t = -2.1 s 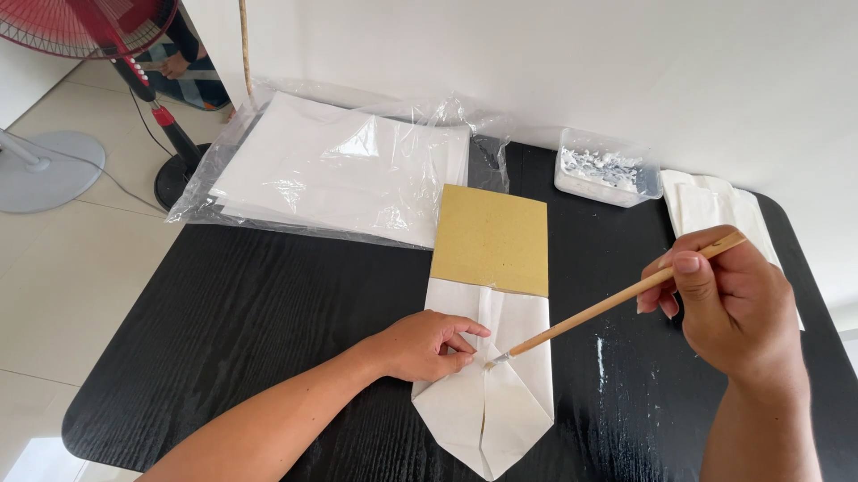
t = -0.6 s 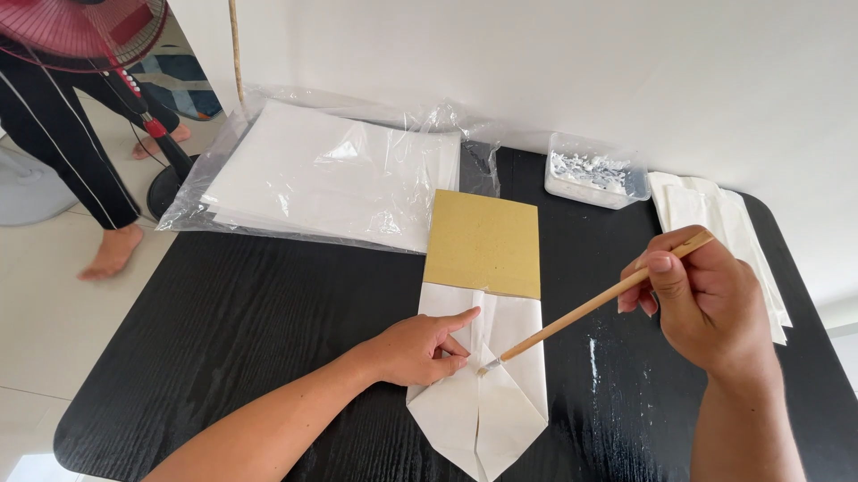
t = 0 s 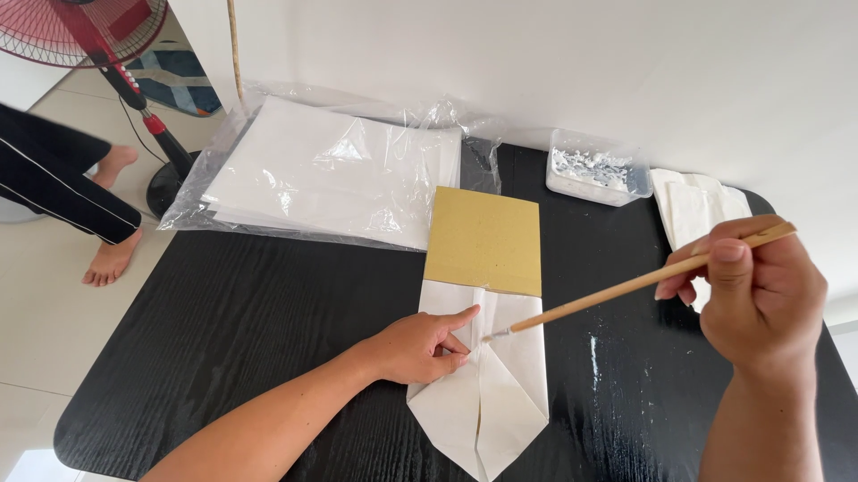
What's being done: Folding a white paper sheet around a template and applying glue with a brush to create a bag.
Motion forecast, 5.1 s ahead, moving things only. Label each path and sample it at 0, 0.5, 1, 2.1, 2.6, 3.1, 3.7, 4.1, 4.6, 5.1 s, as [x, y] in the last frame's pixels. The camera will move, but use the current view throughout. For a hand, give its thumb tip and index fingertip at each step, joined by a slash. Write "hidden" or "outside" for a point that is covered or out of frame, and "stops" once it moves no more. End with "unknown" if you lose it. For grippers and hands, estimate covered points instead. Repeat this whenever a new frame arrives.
wooden glue brush: [638, 283] [596, 304] [617, 284] [611, 298] [614, 292] [622, 310] [605, 304] [643, 294] [610, 305] [655, 303]
right hand: [725, 239]/[708, 253] [658, 250]/[642, 274] [691, 237]/[675, 256] [675, 258]/[655, 268] [689, 258]/[667, 266] [683, 265]/[659, 285] [668, 267]/[651, 276] [723, 264]/[695, 270] [671, 269]/[651, 278] [736, 270]/[705, 276]

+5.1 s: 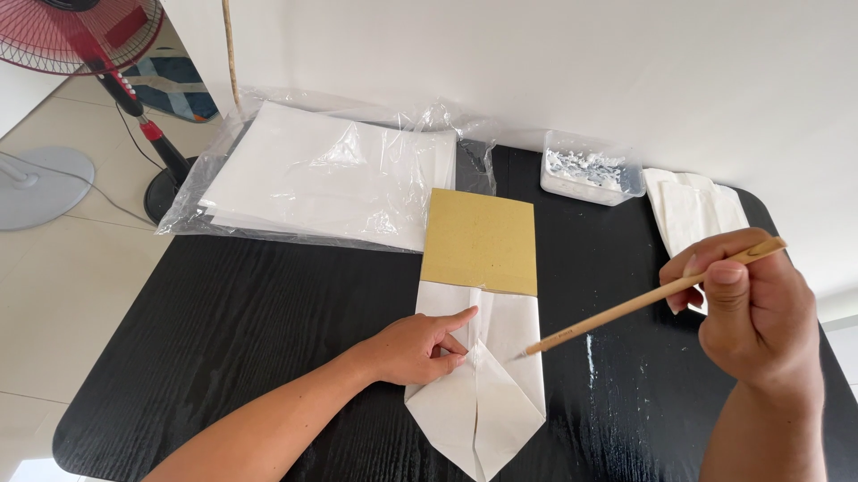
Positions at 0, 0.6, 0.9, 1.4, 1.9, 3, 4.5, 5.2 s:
wooden glue brush: [646, 299] [601, 294] [631, 300] [576, 311] [568, 312] [641, 306] [600, 313] [578, 310]
left hand: [458, 360]/[476, 306] [459, 362]/[475, 305] [452, 356]/[475, 303] [445, 358]/[478, 314] [442, 349]/[475, 309] [445, 360]/[477, 310] stops
right hand: [723, 264]/[694, 271] [664, 258]/[646, 269] [718, 258]/[692, 271] [632, 273]/[624, 282] [624, 272]/[616, 286] [729, 265]/[707, 280] [668, 273]/[653, 285] [638, 273]/[625, 283]

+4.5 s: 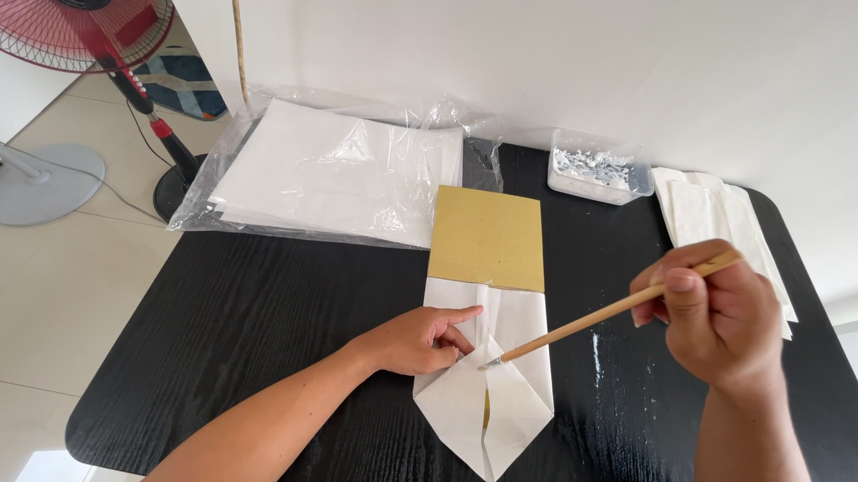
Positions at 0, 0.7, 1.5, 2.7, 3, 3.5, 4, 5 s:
wooden glue brush: [609, 311] [587, 308] [621, 314] [636, 307] [611, 303] [609, 305] [609, 307] [638, 314]
left hand: [451, 355]/[485, 308] [451, 356]/[484, 308] [450, 349]/[484, 307] [466, 388]/[488, 310] stops
right hand: [678, 271]/[662, 283] [647, 271]/[634, 281] [701, 272]/[680, 283] [715, 267]/[693, 277] [673, 268]/[656, 277] [669, 263]/[658, 278] [663, 266]/[654, 281] [701, 269]/[682, 284]

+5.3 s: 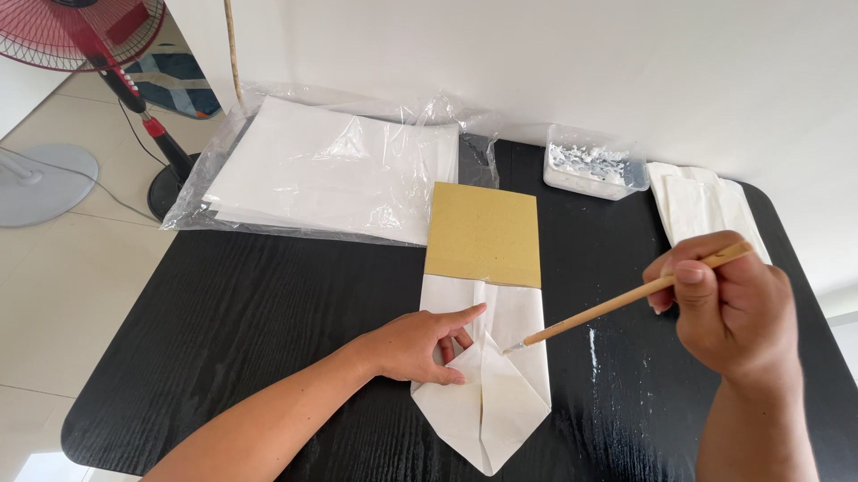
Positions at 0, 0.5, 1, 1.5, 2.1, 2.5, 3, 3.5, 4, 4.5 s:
wooden glue brush: [626, 299] [603, 296] [589, 303] [613, 305] [607, 307] [636, 300] [600, 297] [649, 288] [598, 302] [637, 304]
right hand: [689, 258]/[671, 273] [667, 262]/[650, 269] [652, 267]/[636, 276] [687, 269]/[665, 277] [679, 266]/[658, 277] [717, 263]/[690, 270] [664, 261]/[650, 273] [737, 260]/[709, 267] [657, 261]/[646, 276] [711, 265]/[687, 278]

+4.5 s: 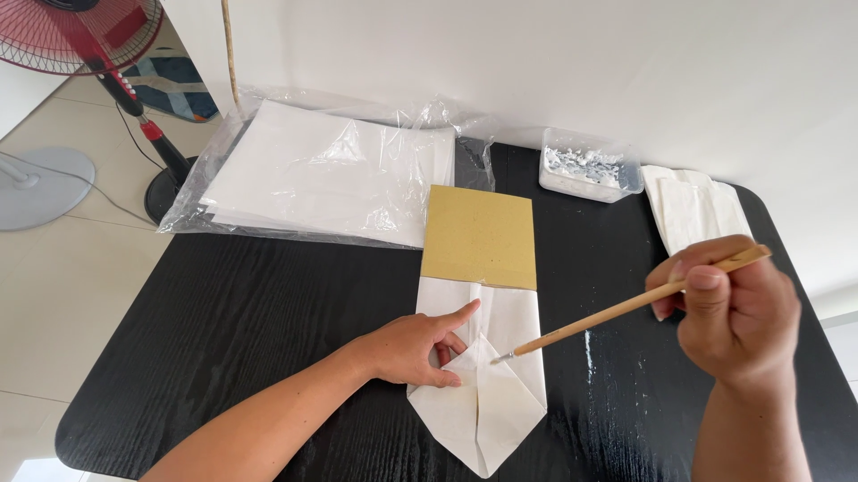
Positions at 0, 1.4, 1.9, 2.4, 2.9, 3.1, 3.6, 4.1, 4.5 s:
wooden glue brush: [630, 305] [644, 289] [686, 172] [632, 203] stops
left hand: [459, 387]/[478, 299] [459, 387]/[479, 302] [459, 386]/[484, 313] [452, 388]/[488, 329] [440, 397]/[473, 342] [442, 392]/[471, 356] [448, 414]/[479, 377] outside/[473, 407] [454, 464]/[471, 407]
right hand: [702, 266]/[679, 279] [709, 251]/[687, 268] [743, 181]/[736, 180] [627, 254]/[715, 205] [516, 408]/[513, 348] [512, 410]/[496, 385] [510, 432]/[488, 387] [521, 446]/[475, 405] [516, 465]/[472, 414]

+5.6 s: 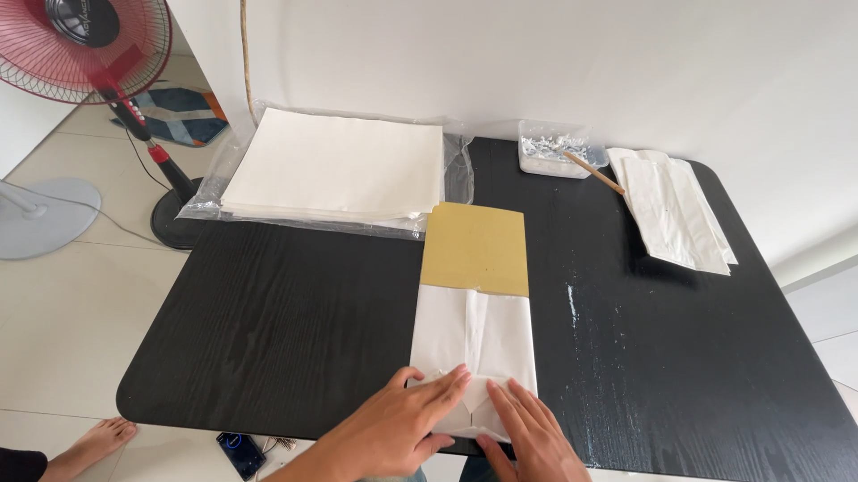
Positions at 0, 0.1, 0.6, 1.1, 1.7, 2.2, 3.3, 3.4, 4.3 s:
folded white paper bag: [473, 360] [475, 371] [475, 357] [474, 346] [474, 346] [475, 348] [475, 345] [476, 346] [487, 331]
yellow cardboard template: [475, 249] [476, 256] [480, 248] [479, 237] [479, 237] [479, 237] [482, 239] [482, 239] [485, 225]
left hand: [452, 440]/[473, 380] [452, 459]/[470, 386] [457, 432]/[475, 362] [408, 249]/[413, 240] [408, 198]/[418, 164] [430, 226]/[418, 188] [454, 399]/[475, 389] [454, 402]/[476, 389] [466, 398]/[489, 356]
right hand: [480, 439]/[490, 383] [477, 452]/[491, 395] [472, 435]/[492, 383] [480, 410]/[492, 370] [478, 408]/[492, 370] [475, 414]/[493, 370] [485, 390]/[492, 366] [486, 390]/[492, 365] [607, 214]/[650, 179]

